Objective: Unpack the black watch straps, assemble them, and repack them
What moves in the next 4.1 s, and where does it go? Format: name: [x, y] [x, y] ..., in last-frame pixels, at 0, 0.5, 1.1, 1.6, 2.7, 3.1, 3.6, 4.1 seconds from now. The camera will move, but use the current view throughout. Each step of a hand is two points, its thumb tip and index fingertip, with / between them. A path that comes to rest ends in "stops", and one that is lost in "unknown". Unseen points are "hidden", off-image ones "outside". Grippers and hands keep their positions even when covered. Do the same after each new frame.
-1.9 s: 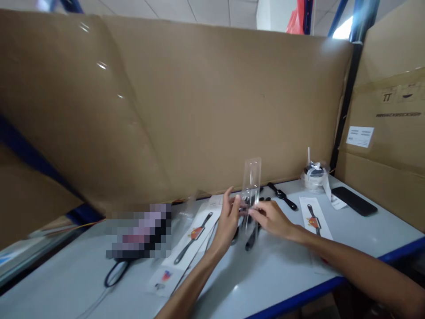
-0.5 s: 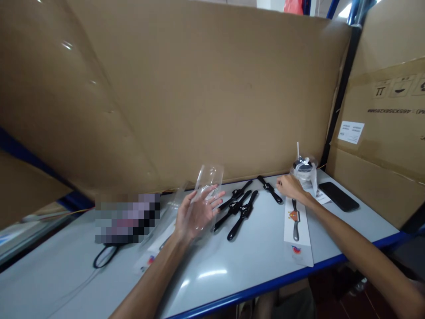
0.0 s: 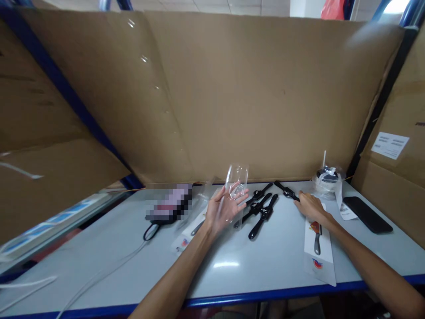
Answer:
clear plastic blister tray: [234, 193] [239, 195] [236, 199] [233, 202] [223, 205] [224, 263] [220, 267] [221, 274]
black strap-shaped tool: [288, 191] [293, 184] [239, 185] [232, 199] [220, 201] [222, 247] [215, 251] [215, 253]
left hand: [230, 186]/[242, 181] [232, 186]/[245, 183] [232, 187]/[239, 181] [229, 189]/[242, 187] [210, 193]/[231, 186] [216, 232]/[235, 225] [211, 237]/[229, 228] [210, 241]/[230, 230]
right hand: [296, 201]/[299, 200] [299, 190]/[299, 195] [253, 196]/[251, 190] unknown

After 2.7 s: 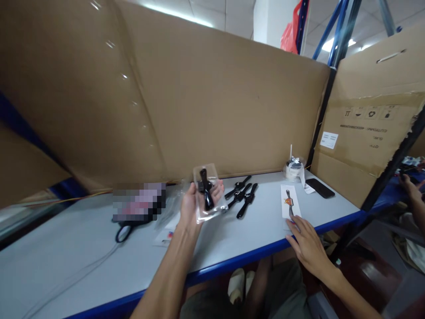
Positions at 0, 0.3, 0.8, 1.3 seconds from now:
clear plastic blister tray: [208, 193] [215, 241] [212, 244] [214, 249]
black strap-shaped tool: [206, 188] [213, 226] [207, 229] [208, 230]
left hand: [195, 183]/[214, 176] [205, 217]/[222, 208] [200, 221]/[217, 211] [200, 224]/[217, 213]
right hand: [288, 233]/[285, 218] [292, 235]/[286, 221] [300, 231]/[294, 227] [299, 212]/[304, 211]

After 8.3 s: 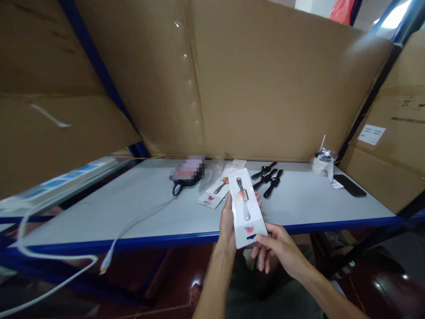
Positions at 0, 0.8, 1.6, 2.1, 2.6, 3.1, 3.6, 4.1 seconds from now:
printed backing card: [246, 205] [312, 197] [305, 179] stops
printed backing card: [220, 187] [220, 187] [220, 187] [234, 174] stops
left hand: [233, 192]/[252, 190] [261, 196]/[267, 193] [249, 186]/[248, 180] [236, 183]/[232, 179] [239, 181]/[233, 177] [239, 178]/[232, 174] [243, 174]/[235, 169] [242, 176]/[235, 172]
right hand: [252, 234]/[250, 238] [329, 214]/[333, 216] [320, 216]/[316, 217] [319, 219]/[313, 220] [319, 221]/[314, 222] stops

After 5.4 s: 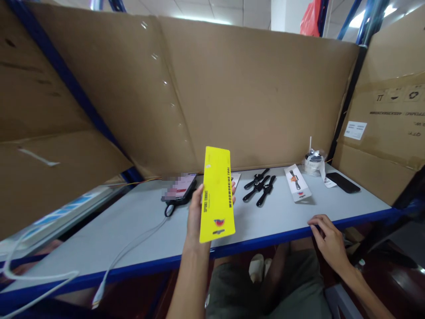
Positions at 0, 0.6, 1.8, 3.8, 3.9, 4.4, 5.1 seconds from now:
clear plastic blister tray: hidden hidden hidden [206, 185] [204, 178] [234, 246] [237, 236]
printed backing card: [217, 194] [220, 213] [283, 199] stops
left hand: [207, 181]/[227, 178] [212, 202]/[229, 196] [239, 208]/[241, 212] [205, 169]/[202, 176] [204, 163]/[201, 171] [232, 233]/[229, 242] [244, 239]/[224, 222]
right hand: [313, 225]/[308, 226] [293, 232]/[288, 234] [309, 222]/[308, 212] unknown

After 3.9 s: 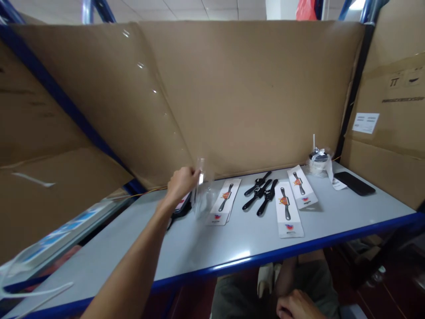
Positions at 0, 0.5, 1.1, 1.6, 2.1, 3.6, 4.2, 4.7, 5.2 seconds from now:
clear plastic blister tray: [201, 188] [228, 271] [234, 255] [218, 232] [223, 236] [233, 239] [242, 242] [234, 238] [231, 237]
black strap-shaped tool: [268, 197] [268, 197] [268, 197] [268, 197] [269, 194] [279, 191] [253, 205] [231, 216] [230, 219]
left hand: [199, 172]/[197, 180] [224, 257]/[223, 264] [239, 262]/[220, 237] [211, 206]/[218, 197] [210, 216]/[221, 206] [217, 211]/[230, 205] [226, 210]/[239, 205] [225, 214]/[235, 212] [224, 215]/[237, 210]
right hand: [286, 314]/outside outside/[261, 313] outside/[249, 315] [257, 313]/outside [257, 207]/[267, 210] [290, 205]/[295, 213] [269, 220]/[269, 225] [247, 245]/[234, 226] [237, 252]/[229, 228]

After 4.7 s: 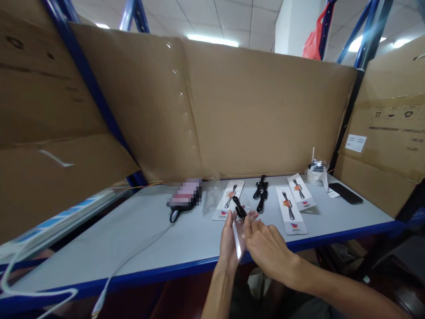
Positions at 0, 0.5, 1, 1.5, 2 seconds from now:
printed backing card: [290, 209] [290, 209] [290, 209] [287, 215] [289, 223]
black strap-shaped tool: [240, 211] [240, 214] [241, 221] stops
right hand: [255, 237]/[243, 221] [247, 242]/[239, 221] [250, 238]/[246, 231] [291, 263]/[283, 241] [308, 238]/[302, 255]

